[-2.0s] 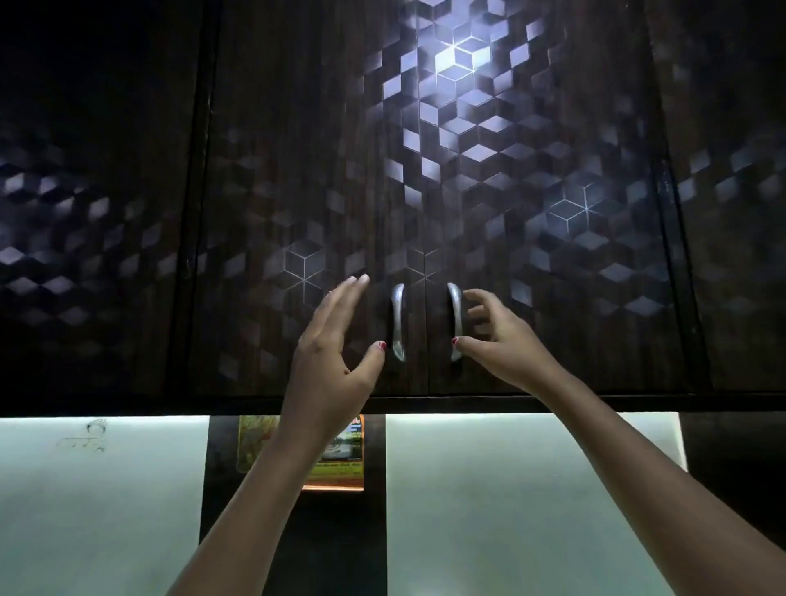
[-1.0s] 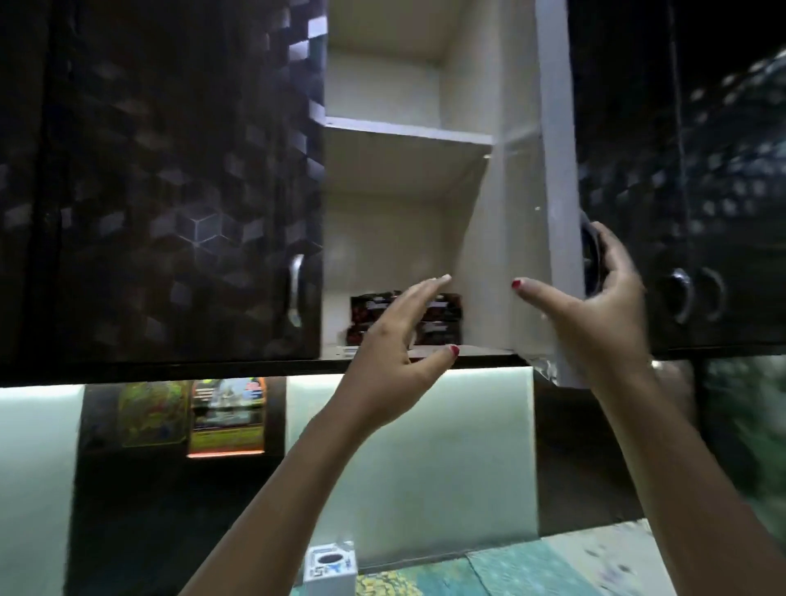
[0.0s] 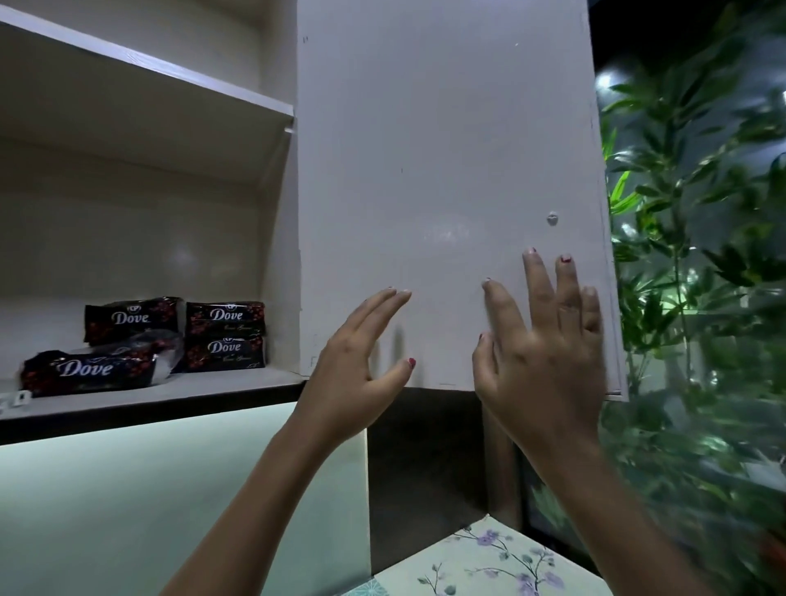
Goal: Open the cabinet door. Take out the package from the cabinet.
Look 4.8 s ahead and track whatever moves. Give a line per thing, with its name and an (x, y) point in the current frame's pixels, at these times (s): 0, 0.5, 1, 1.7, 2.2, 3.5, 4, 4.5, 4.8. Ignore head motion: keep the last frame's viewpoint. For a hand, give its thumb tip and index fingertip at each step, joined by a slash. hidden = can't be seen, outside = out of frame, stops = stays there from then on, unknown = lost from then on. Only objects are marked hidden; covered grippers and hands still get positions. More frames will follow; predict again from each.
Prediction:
dark patterned cabinet door: (454, 190) (387, 229) stops
black and clear Dove plastic package: (98, 367) (98, 367) (98, 367) (98, 367) (98, 367) (99, 369) (93, 364) outside outside
left hand: (413, 356)/(414, 284) (26, 330)/(47, 269) outside unknown
right hand: (494, 336)/(497, 283) (163, 330)/(170, 301) outside unknown

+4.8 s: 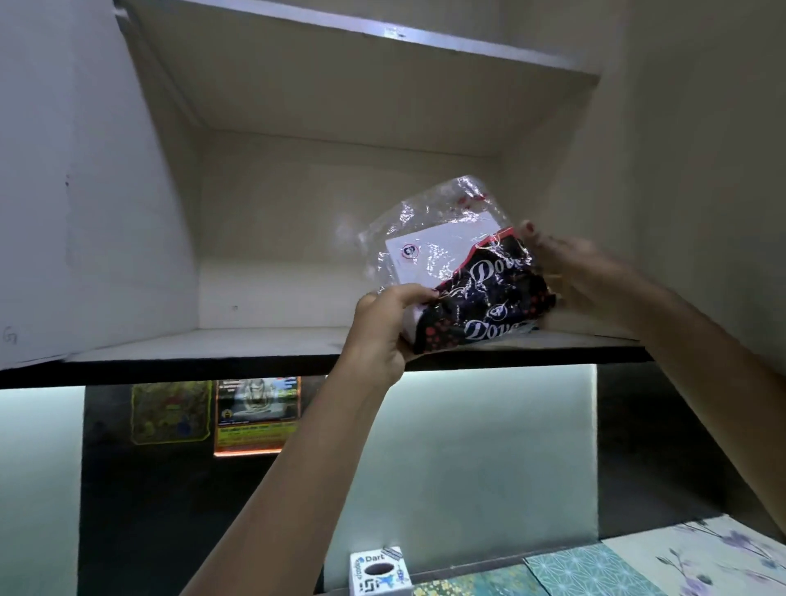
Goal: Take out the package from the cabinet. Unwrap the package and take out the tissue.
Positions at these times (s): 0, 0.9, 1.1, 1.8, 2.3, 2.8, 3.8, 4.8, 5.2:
black and clear Dove plastic package: (464, 280) (603, 303) (596, 309) (562, 326) outside outside outside stops
stack of white tissues: (445, 256) (608, 281) (607, 285) (581, 293) outside outside outside stops
white tissue box with stickers and oval slot: (379, 574) (379, 574) (379, 574) (379, 574) (379, 574) (379, 574) (379, 574) (404, 586) outside
left hand: (441, 293)/(426, 286) (587, 321)/(559, 302) (587, 326)/(545, 308) (549, 342)/(524, 321) outside outside outside outside/(396, 580) outside
right hand: (515, 238)/(506, 257) (769, 293)/(763, 271) (777, 298)/(767, 278) (752, 302)/(738, 278) outside outside outside outside outside/(413, 588)

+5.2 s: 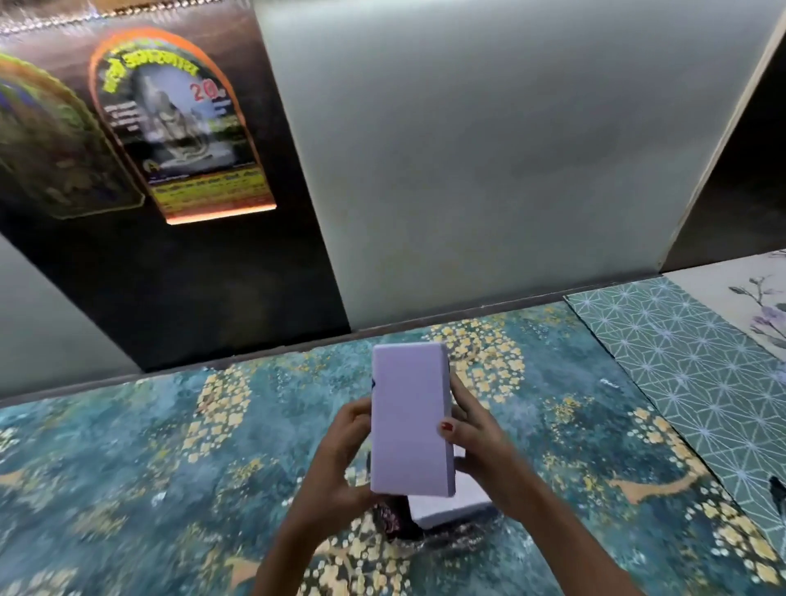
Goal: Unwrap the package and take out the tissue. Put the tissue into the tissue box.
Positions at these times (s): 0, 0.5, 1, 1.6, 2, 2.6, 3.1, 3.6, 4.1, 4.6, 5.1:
stack of white tissues: (454, 501) (454, 501) (454, 501) (454, 501) (447, 471) (348, 444) (310, 442) (311, 447) (318, 454) (321, 458) (313, 460)
white tissue box with stickers and oval slot: (409, 419) (380, 489) (322, 456) (320, 457) (320, 457) (320, 457) (320, 457) (321, 462) stops
square tissue box base lid with four feet: (447, 418) (420, 479) (506, 410) (517, 413) stops
left hand: (419, 487)/(409, 413) (373, 515)/(385, 455) (281, 454)/(325, 443) (301, 455)/(309, 446) (438, 456)/(417, 469) (328, 436)/(329, 436) (303, 448)/(271, 447) (314, 461)/(272, 444) (330, 483)/(315, 441) (325, 490)/(310, 443) (357, 443)/(351, 416)
right hand: (428, 432)/(428, 363) (425, 514)/(396, 422) (541, 401)/(498, 395) (520, 421)/(522, 399) (465, 476)/(461, 442) (370, 429)/(375, 412) (331, 437)/(352, 396) (335, 454)/(350, 395) (336, 472)/(331, 424) (335, 476)/(333, 428) (509, 454)/(511, 431)

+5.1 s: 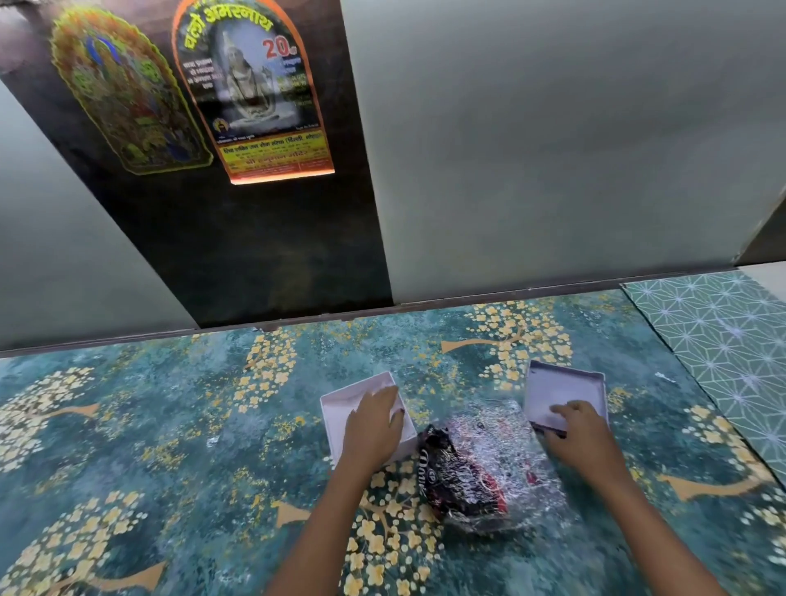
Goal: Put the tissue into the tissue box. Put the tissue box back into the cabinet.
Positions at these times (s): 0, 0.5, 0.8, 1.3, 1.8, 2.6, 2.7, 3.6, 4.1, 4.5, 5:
stack of white tissues: (360, 418) (377, 423) (345, 435) hidden hidden hidden hidden hidden hidden hidden (556, 323)
white tissue box with stickers and oval slot: (366, 424) (378, 427) (371, 448) (373, 439) (375, 437) (380, 439) (379, 439) (381, 446) (371, 371) (405, 374) (526, 299)
square tissue box base lid with four feet: (565, 397) (521, 355) (391, 393) (369, 415) (368, 408) (375, 418) (374, 419) (378, 424) (376, 388) hidden hidden
left hand: (400, 408)/(394, 382) (345, 382)/(351, 377) (339, 378)/(351, 375) (338, 406)/(329, 394) (333, 400)/(338, 395) (341, 410)/(336, 401) (341, 411)/(332, 400) (341, 418)/(345, 412) (287, 376)/(324, 364) (299, 324)/(326, 364) (489, 432)/(402, 183)
right hand: (552, 436)/(555, 414) (547, 369)/(541, 364) (434, 377)/(420, 374) (394, 393)/(393, 384) (389, 381)/(394, 389) (401, 394)/(397, 383) (401, 396)/(398, 387) (401, 399)/(406, 410) (423, 342)/(405, 351) (422, 347)/(396, 339) (670, 364)/outside

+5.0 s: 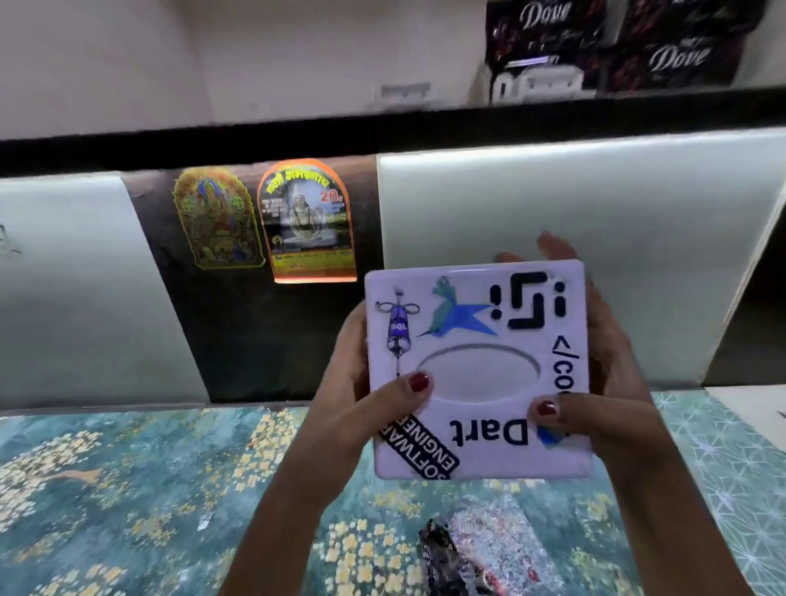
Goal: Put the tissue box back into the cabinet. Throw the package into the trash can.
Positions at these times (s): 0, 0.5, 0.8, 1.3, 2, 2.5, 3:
black and clear Dove plastic package: (485, 551) (485, 551) (485, 551) (485, 551) (485, 551) (476, 584) outside
stack of white tissues: (479, 374) (516, 345) (462, 347) hidden hidden hidden hidden
white tissue box with stickers and oval slot: (478, 371) (500, 326) (457, 350) (473, 432) (459, 395) stops
left hand: (443, 408)/(413, 306) (452, 398)/(434, 253) (433, 368)/(437, 330) (438, 411)/(427, 411) (453, 465)/(440, 438) (469, 562)/(472, 551) outside
right hand: (536, 401)/(537, 235) (578, 382)/(608, 139) (490, 375)/(493, 300) (488, 419)/(493, 424) (469, 418)/(483, 393) outside/(479, 524) outside

